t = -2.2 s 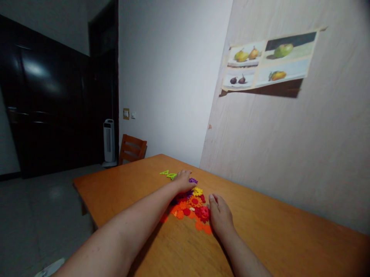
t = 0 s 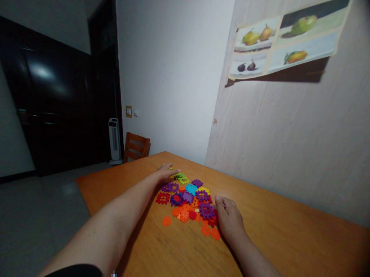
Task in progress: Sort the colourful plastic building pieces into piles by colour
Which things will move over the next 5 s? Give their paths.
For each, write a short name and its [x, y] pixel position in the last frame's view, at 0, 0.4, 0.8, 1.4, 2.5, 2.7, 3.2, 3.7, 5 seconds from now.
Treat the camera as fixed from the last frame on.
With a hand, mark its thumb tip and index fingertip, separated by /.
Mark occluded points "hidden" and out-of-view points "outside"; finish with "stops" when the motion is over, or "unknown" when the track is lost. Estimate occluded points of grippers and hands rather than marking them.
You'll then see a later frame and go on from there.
lime green window tile: [183, 179] [184, 180] [188, 185] [196, 195] stops
left hand: [179, 172]/[173, 167] [186, 185]/[184, 177] [185, 184]/[186, 180] unknown
right hand: [217, 198]/[213, 205] [217, 198]/[214, 206] [216, 200]/[214, 205] [216, 200]/[214, 205] [217, 200]/[214, 204] [219, 198]/[215, 205] [223, 196]/[220, 206] [221, 197]/[219, 209] [221, 197]/[220, 209]

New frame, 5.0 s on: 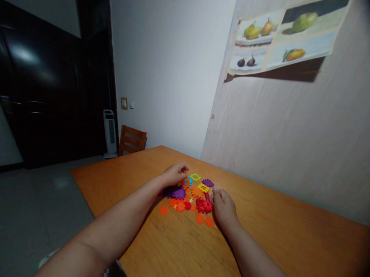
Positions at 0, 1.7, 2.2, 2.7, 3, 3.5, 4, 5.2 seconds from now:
orange window tile: [197, 193] hidden [184, 173] [201, 206] stops
solid lime green tile: hidden hidden hidden hidden hidden [177, 175] [186, 181] [186, 181]
left hand: [185, 176]/[188, 173] [180, 184]/[178, 173] [182, 177]/[183, 174] [182, 160]/[180, 166] [178, 174]/[175, 170] [179, 179]/[179, 173] [176, 175]/[169, 176] [166, 189]/[166, 185]

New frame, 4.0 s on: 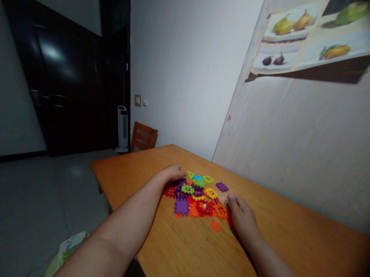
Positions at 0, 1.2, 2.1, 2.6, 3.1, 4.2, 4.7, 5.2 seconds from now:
dark purple square tile: [222, 187] [222, 187] [222, 187] [222, 187] hidden [210, 183] stops
lime green window tile: [187, 189] [187, 189] [187, 189] [187, 189] [185, 193] [176, 197] stops
left hand: [189, 175]/[182, 176] [178, 188]/[178, 184] [190, 177]/[187, 179] [196, 168]/[196, 173] [196, 166]/[197, 170] [201, 167]/[203, 173] [196, 175]/[197, 172] [195, 159]/[199, 166]
right hand: [230, 196]/[228, 206] [229, 197]/[227, 205] [221, 200]/[217, 200] [224, 186]/[224, 188] unknown

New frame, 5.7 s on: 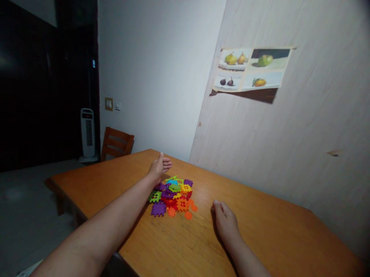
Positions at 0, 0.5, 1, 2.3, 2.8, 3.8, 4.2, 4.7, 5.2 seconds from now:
dark purple square tile: [188, 182] [188, 182] [188, 182] [188, 182] [188, 182] [188, 182] [188, 182] [190, 185] [207, 189]
left hand: [163, 153]/[170, 162] [212, 200]/[211, 201] [198, 185]/[200, 185] [180, 187]/[178, 185] [181, 184]/[179, 182] [185, 196]/[183, 197] [194, 193]/[192, 188] [188, 190]/[189, 185] [207, 193]/[202, 187]
right hand: [215, 203]/[214, 213] [216, 202]/[214, 211] [220, 202]/[216, 207] [223, 201]/[217, 206] [223, 202]/[217, 207] [220, 203]/[216, 210] stops

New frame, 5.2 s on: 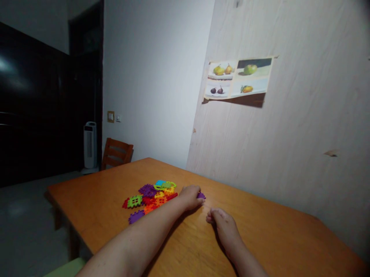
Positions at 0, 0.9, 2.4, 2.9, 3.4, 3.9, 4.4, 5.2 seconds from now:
dark purple square tile: [201, 196] [208, 202] stops
small orange disc: hidden hidden hidden hidden [181, 195] [195, 206] stops
left hand: [203, 201]/[198, 194] [174, 196]/[173, 193] [173, 201]/[173, 198] [178, 204]/[178, 202] [180, 204]/[180, 201] [182, 190]/[184, 190] [166, 210]/[170, 203] [179, 180]/[179, 183]
right hand: [212, 210]/[210, 219] [212, 212]/[209, 219] [211, 211]/[208, 220] [211, 212]/[208, 220] [205, 218]/[203, 214] [209, 218]/[207, 213] [210, 219]/[207, 217] [210, 218]/[207, 216]

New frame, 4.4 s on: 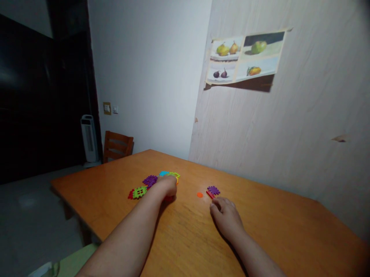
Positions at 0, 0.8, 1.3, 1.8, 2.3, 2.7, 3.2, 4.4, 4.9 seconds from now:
orange window tile: hidden hidden hidden [171, 189] [182, 178] [202, 190] stops
solid lime green tile: hidden hidden hidden [172, 176] [174, 176] [175, 176] [177, 175] [205, 198] [205, 198]
yellow window tile: hidden hidden hidden [176, 180] [176, 180] [176, 180] [176, 180] [183, 184] [185, 178]
left hand: [171, 199]/[174, 193] [182, 171]/[182, 173] [177, 178]/[176, 178] [170, 192]/[169, 192] [179, 175]/[178, 179] [182, 169]/[184, 169] [173, 180]/[175, 179] [181, 180]/[182, 173] [184, 179]/[183, 183]

